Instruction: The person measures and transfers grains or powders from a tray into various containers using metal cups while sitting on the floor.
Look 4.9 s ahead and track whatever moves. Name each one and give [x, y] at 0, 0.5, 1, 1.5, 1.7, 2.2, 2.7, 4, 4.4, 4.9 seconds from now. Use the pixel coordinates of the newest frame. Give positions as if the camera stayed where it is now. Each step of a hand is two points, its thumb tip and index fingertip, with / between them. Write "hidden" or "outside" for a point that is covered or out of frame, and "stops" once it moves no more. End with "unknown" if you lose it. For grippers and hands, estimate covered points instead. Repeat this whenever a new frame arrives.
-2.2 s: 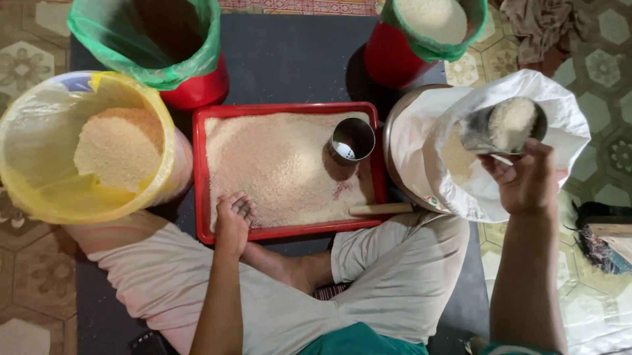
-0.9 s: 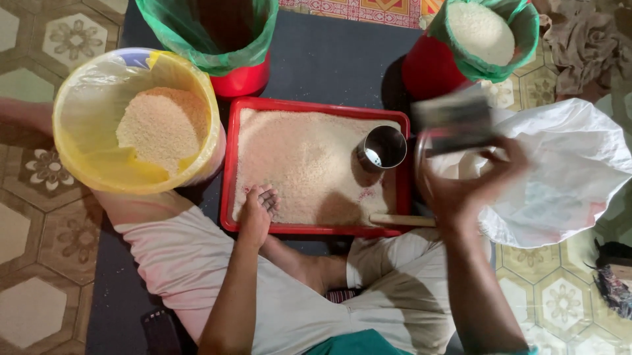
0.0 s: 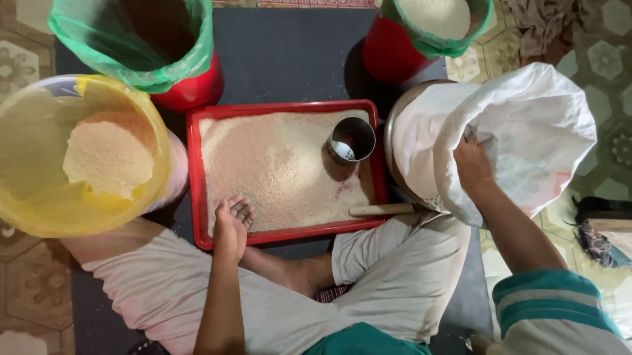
steel cup with label: [474, 136] [454, 169] [471, 147] [457, 128] [376, 138] [319, 134] [513, 123] hidden [463, 144] [479, 129]
right hand: [465, 157]/[460, 145] [435, 180]/[445, 171] [492, 151]/[477, 159] [489, 154]/[465, 141] [389, 160]/[412, 133] [317, 162]/[336, 131] [480, 146]/[556, 134] [421, 169]/[428, 161] [490, 146]/[460, 150] [509, 148]/[468, 140]

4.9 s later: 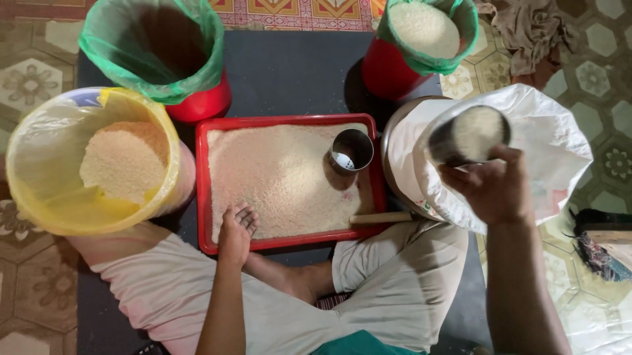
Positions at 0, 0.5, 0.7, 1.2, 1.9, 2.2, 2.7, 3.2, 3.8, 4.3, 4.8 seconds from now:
steel cup with label: [469, 136] [339, 152] [320, 151] [503, 134] [459, 151] [449, 155] [445, 177] [442, 159] [446, 133] [330, 150] [426, 135]
right hand: [497, 153]/[460, 147] [329, 182]/[362, 143] [323, 177]/[337, 140] [472, 157]/[536, 138] [442, 156]/[448, 150] [447, 171]/[451, 148] [428, 191]/[449, 175] [458, 162]/[451, 175] [466, 147]/[446, 144] [324, 176]/[351, 138] [408, 159]/[444, 145]

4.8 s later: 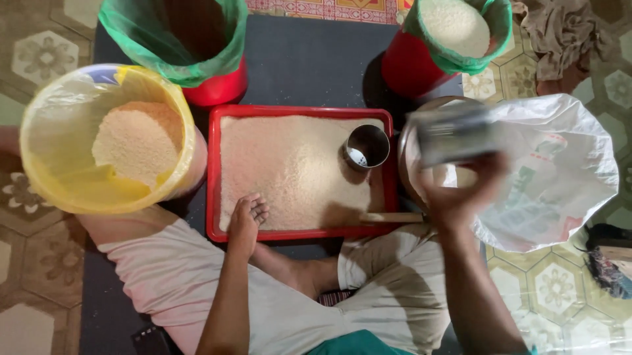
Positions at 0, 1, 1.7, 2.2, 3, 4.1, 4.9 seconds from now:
steel cup with label: [454, 135] hidden [464, 150] [505, 152] [331, 137] [468, 137] hidden
right hand: [432, 159]/[473, 146] [428, 143]/[438, 143] [476, 156]/[469, 167] [533, 175]/[502, 152] [334, 164]/[345, 123] [463, 156]/[460, 151] [445, 171]/[449, 180]

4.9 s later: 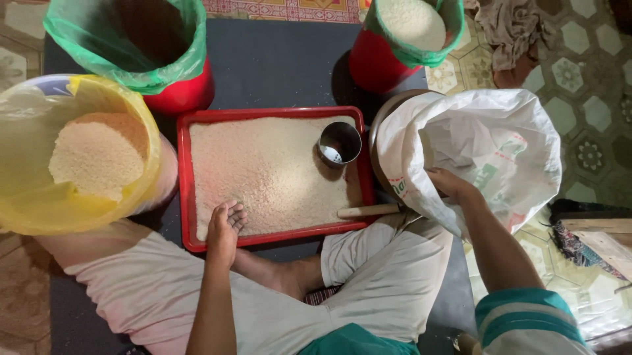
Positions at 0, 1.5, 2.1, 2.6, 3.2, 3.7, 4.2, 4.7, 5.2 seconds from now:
steel cup with label: hidden [321, 134] [440, 132] [435, 144] [429, 158] [434, 136] [313, 133] [447, 116] [440, 138]
right hand: [420, 167]/[425, 175] [318, 158]/[340, 123] [418, 147]/[460, 124] [410, 143]/[421, 132] [440, 163]/[441, 168] [446, 160]/[463, 134] [310, 159]/[332, 123] [405, 143]/[494, 124] [420, 143]/[423, 135]

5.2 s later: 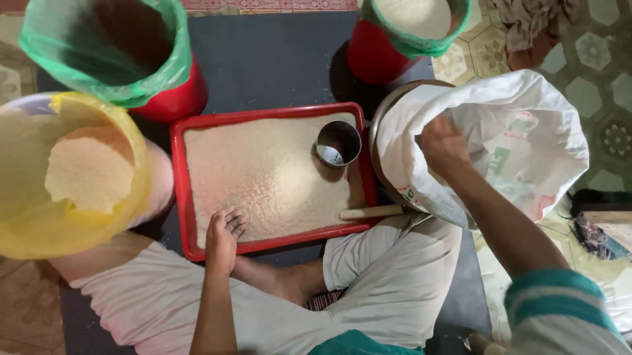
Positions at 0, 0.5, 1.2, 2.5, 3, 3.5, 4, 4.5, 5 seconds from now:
steel cup with label: [444, 135] [444, 143] [465, 142] [480, 138] [427, 123] [401, 132] [415, 164] [471, 130] [291, 139]
right hand: [425, 138]/[428, 129] [435, 155]/[437, 136] [480, 144]/[479, 148] [459, 141]/[505, 138] [409, 136]/[441, 118] [404, 138]/[405, 119] [430, 178]/[428, 168] [494, 154]/[496, 123] [288, 167]/[313, 127]

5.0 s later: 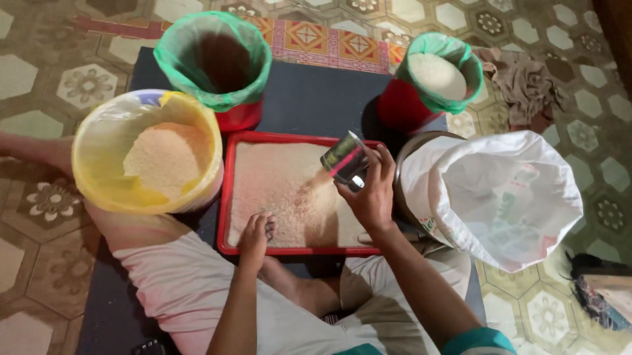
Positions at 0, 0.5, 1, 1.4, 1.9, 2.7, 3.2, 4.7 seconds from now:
steel cup with label: [345, 157] [353, 200] [358, 220] [362, 219] [322, 194] [274, 187] [272, 187] [281, 194]
plain steel cup: [359, 176] [359, 176] [359, 176] [359, 176] [359, 176] [368, 179] [369, 175] [365, 189]
white woven sack: [502, 199] [502, 199] [502, 199] [502, 199] [502, 199] [502, 199] [510, 189] [516, 193]
large steel pot: [400, 173] [400, 173] [400, 173] [400, 173] [400, 173] [400, 173] [416, 161] [422, 170]
left hand: [264, 215]/[270, 212] [283, 213]/[275, 205] [321, 237]/[308, 209] [316, 237]/[305, 207] [338, 204]/[313, 174] [291, 196]/[268, 166] [287, 199]/[267, 168] [293, 192]/[277, 183]
right hand: [335, 181]/[365, 148] [362, 199]/[370, 199] [331, 218]/[357, 192] [348, 225]/[372, 200] [328, 197]/[344, 157] [353, 186]/[359, 185] [430, 206]/[427, 198] [353, 190]/[365, 174]

